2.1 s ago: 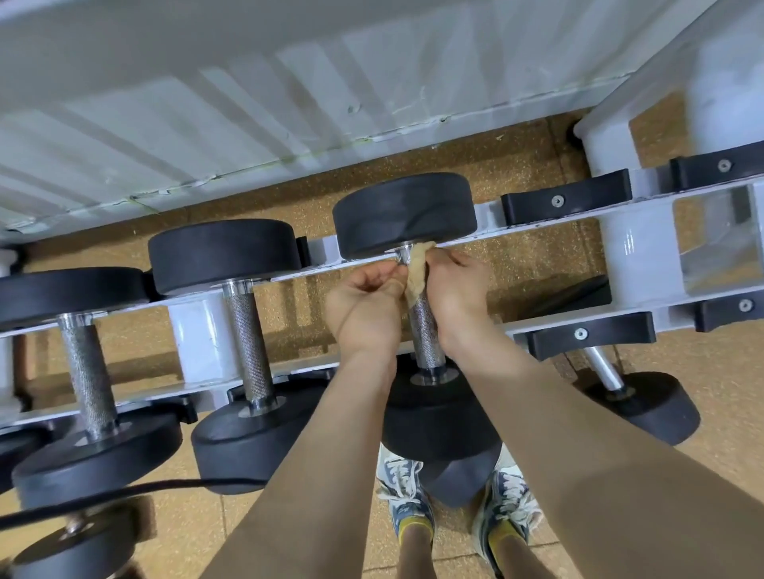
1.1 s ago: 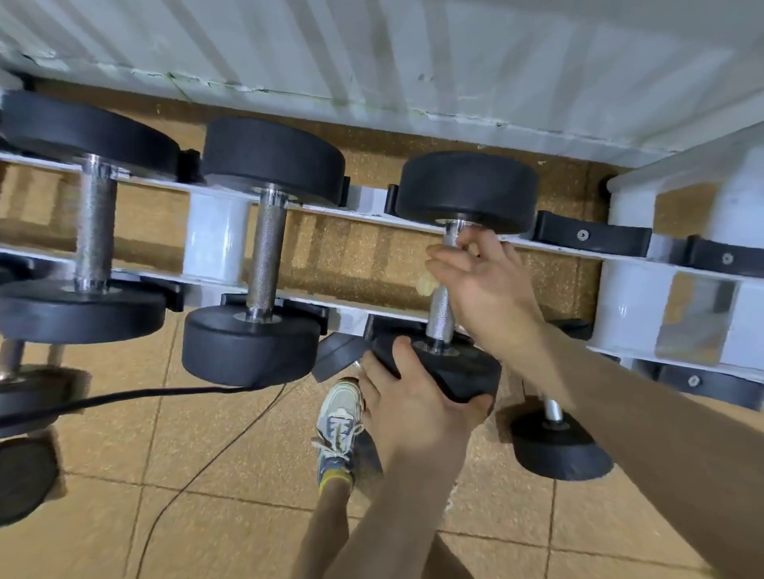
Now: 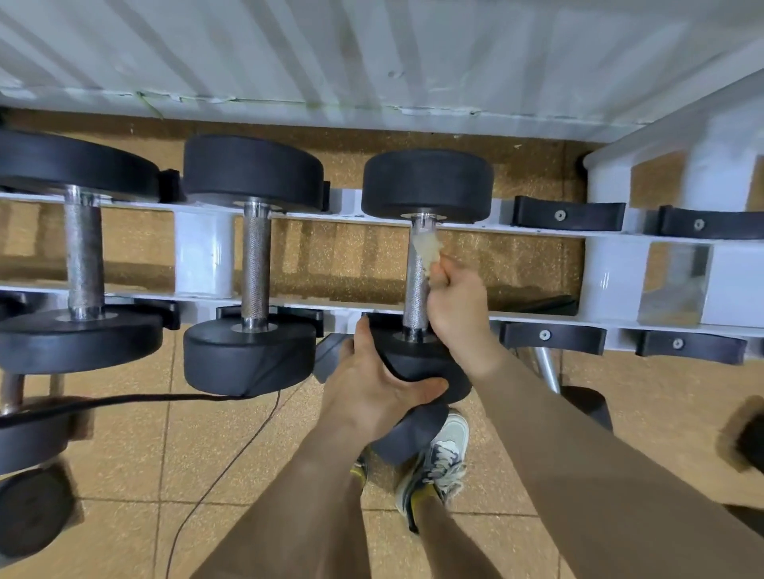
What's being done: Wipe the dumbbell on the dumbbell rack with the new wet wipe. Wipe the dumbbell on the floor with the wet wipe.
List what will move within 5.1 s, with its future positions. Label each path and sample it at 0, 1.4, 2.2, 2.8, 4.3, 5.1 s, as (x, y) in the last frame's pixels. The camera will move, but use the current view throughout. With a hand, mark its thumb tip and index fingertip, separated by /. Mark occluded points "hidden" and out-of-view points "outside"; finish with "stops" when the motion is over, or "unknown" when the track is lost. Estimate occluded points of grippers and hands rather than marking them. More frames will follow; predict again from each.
yellowish wet wipe: (426, 249) (539, 433) hidden hidden outside outside
left hand: (444, 382)/(369, 310) (437, 428)/(503, 446) unknown
right hand: (437, 266)/(422, 271) (578, 438)/(560, 456) unknown

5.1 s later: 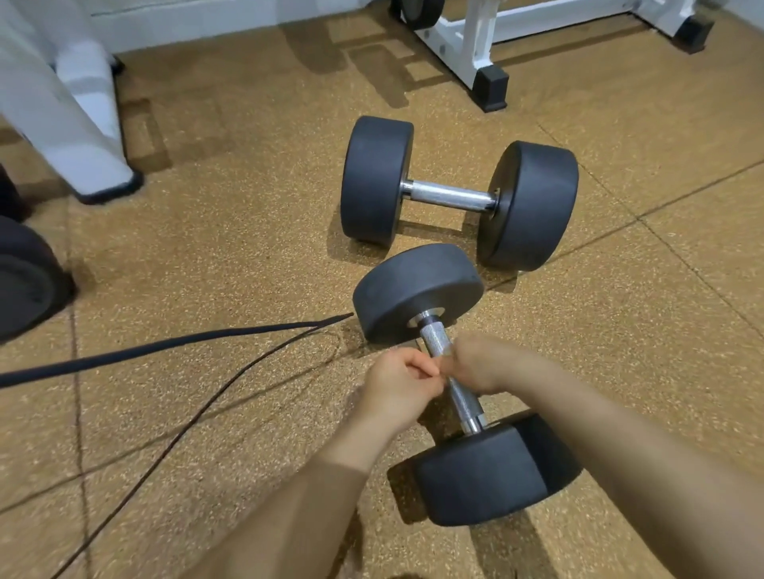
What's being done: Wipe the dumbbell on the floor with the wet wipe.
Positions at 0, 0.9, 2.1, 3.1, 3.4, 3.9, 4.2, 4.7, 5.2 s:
yellowish wet wipe: (444, 365) (483, 422) (464, 319) (465, 363) (463, 373) (480, 339) (499, 334) (567, 342) (549, 349)
black dumbbell with chrome handle: (454, 380) (454, 380) (481, 374) (476, 377) (462, 384) (498, 372) (517, 369) (554, 350) (542, 359)
left hand: (451, 380)/(444, 374) (462, 410)/(467, 412) (497, 270)/(500, 261) (467, 273)/(461, 246) (452, 284)/(463, 254) (442, 302)/(470, 266) (490, 278)/(515, 252) (543, 255)/(568, 225) (518, 259)/(541, 235)
right hand: (436, 350)/(446, 368) (486, 415)/(498, 407) (474, 345)/(470, 334) (477, 361)/(477, 361) (472, 375)/(478, 374) (498, 347)/(495, 340) (509, 344)/(512, 334) (564, 369)/(574, 352) (562, 352)/(567, 349)

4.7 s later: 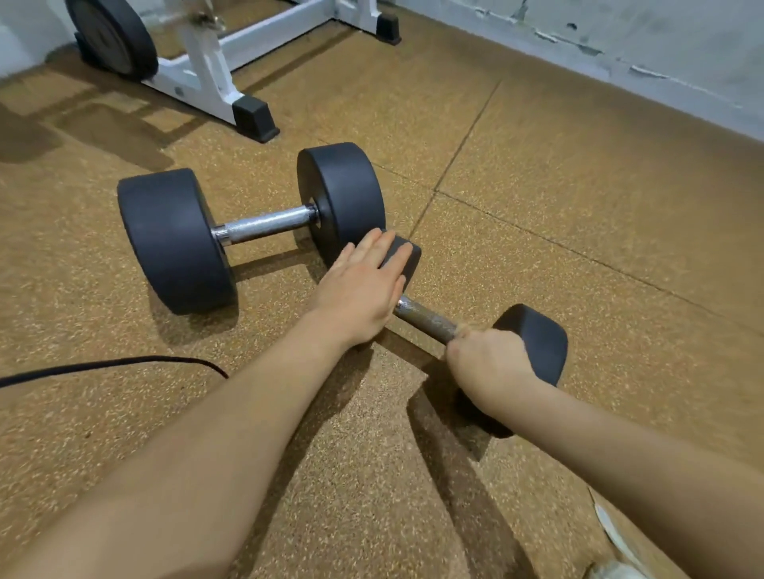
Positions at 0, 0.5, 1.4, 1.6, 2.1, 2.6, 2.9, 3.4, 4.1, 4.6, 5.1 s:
yellowish wet wipe: (458, 333) (449, 346) (420, 407) (426, 455) (389, 431) (287, 300) (259, 267) (287, 219) (279, 227) (266, 238) (270, 248)
black dumbbell with chrome handle: (443, 331) (438, 341) (406, 393) (400, 404) (380, 431) (344, 451) stops
large black dumbbell with chrome handle: (265, 224) (265, 224) (265, 224) (265, 224) (265, 224) (265, 224) (272, 242) (277, 244) (276, 246) (281, 266) (294, 275)
left hand: (402, 273)/(406, 236) (386, 289)/(391, 256) (322, 373)/(313, 335) (307, 404)/(304, 343) (288, 423)/(265, 345) (113, 293)/(111, 252) (209, 222)/(186, 181) (208, 225)/(186, 197) (208, 231)/(185, 203) (192, 272)/(198, 249) (217, 264)/(199, 241)
right hand: (470, 358)/(468, 337) (460, 344)/(461, 337) (428, 395)/(438, 408) (425, 430)/(432, 411) (414, 433)/(408, 429) (294, 292)/(271, 295) (270, 281)/(255, 262) (298, 249)/(288, 245) (287, 250)/(275, 243) (284, 260)/(270, 252) (251, 294)/(247, 292)

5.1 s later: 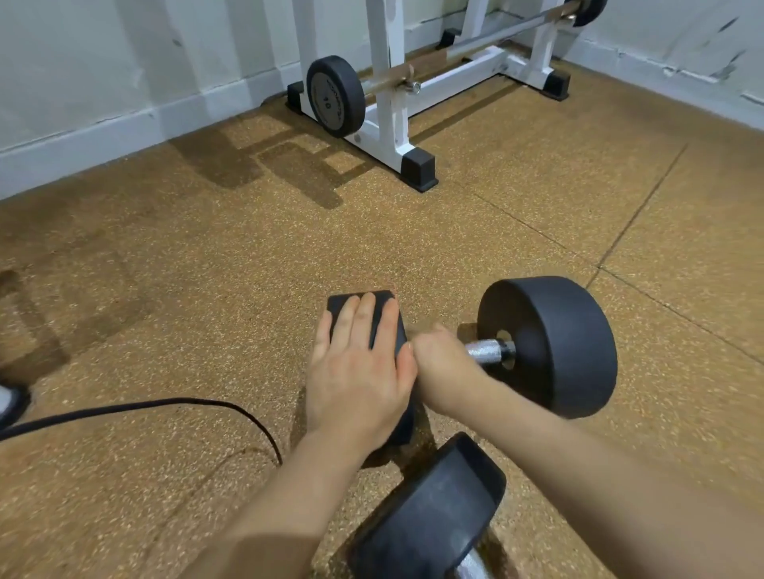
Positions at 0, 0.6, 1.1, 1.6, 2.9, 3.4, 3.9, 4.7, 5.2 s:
yellowish wet wipe: (437, 317) (440, 330) (462, 305) hidden (438, 341) (435, 285) hidden hidden hidden
large black dumbbell with chrome handle: (461, 355) (454, 358) (448, 324) (439, 297) (457, 330) (445, 321) (451, 330) (454, 338) (444, 301)
left hand: (405, 339)/(384, 306) (403, 341)/(382, 305) (405, 308)/(390, 273) (397, 265)/(383, 233) (409, 348)/(388, 284) (407, 324)/(385, 262) (408, 357)/(388, 295) (407, 367)/(393, 285) (392, 370)/(381, 255)
right hand: (412, 361)/(407, 357) (449, 342)/(440, 333) (471, 321)/(459, 320) (460, 292)/(457, 292) (435, 343)/(438, 336) (433, 289)/(431, 286) (465, 330)/(455, 326) (472, 327)/(464, 328) (439, 329)/(430, 283)

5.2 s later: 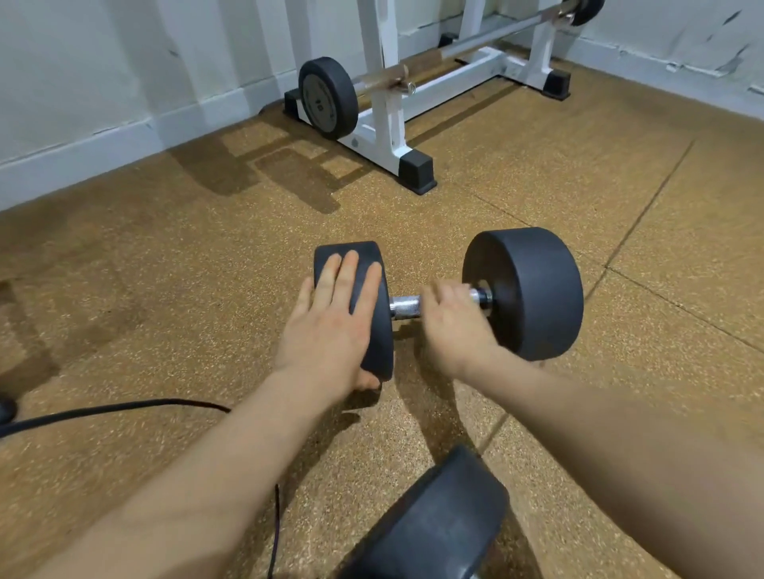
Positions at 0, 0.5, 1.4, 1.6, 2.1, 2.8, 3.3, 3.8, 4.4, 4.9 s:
yellowish wet wipe: hidden hidden (449, 272) (445, 232) hidden hidden hidden outside outside outside
large black dumbbell with chrome handle: (437, 303) (427, 273) (456, 296) (486, 299) (486, 299) hidden hidden hidden hidden hidden
left hand: (386, 378)/(371, 256) (385, 333)/(364, 217) (375, 340)/(370, 252) (376, 284)/(360, 273) unknown
right hand: (437, 334)/(427, 286) (427, 278)/(414, 261) (445, 263)/(435, 268) (449, 230)/(429, 220) unknown

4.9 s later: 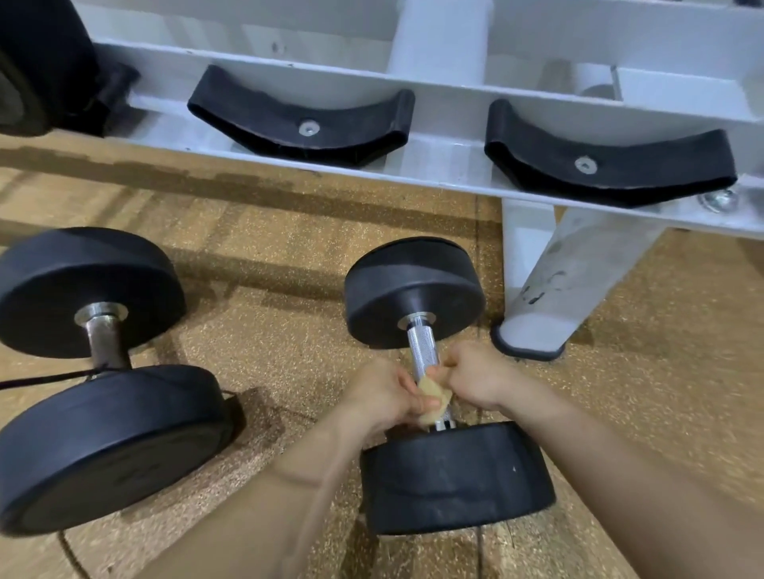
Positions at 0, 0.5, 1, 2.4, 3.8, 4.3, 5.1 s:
yellowish wet wipe: (432, 400) (432, 384) (414, 343) (346, 347) (282, 397) (259, 381) (287, 434)
small black dumbbell with chrome handle: (429, 375) (429, 375) (434, 384) (355, 387) (284, 394) (276, 401) (269, 401)
left hand: (435, 402)/(419, 401) (416, 380)/(413, 376) (382, 320)/(405, 313) (328, 316)/(312, 262) (260, 369)/(225, 308) (286, 500)/(250, 444) (244, 564)/(241, 457)
right hand: (427, 368)/(447, 383) (439, 382)/(449, 387) (416, 336)/(412, 333) (372, 345)/(358, 346) (293, 392)/(290, 394) (270, 378)/(270, 366) (269, 431)/(270, 423)

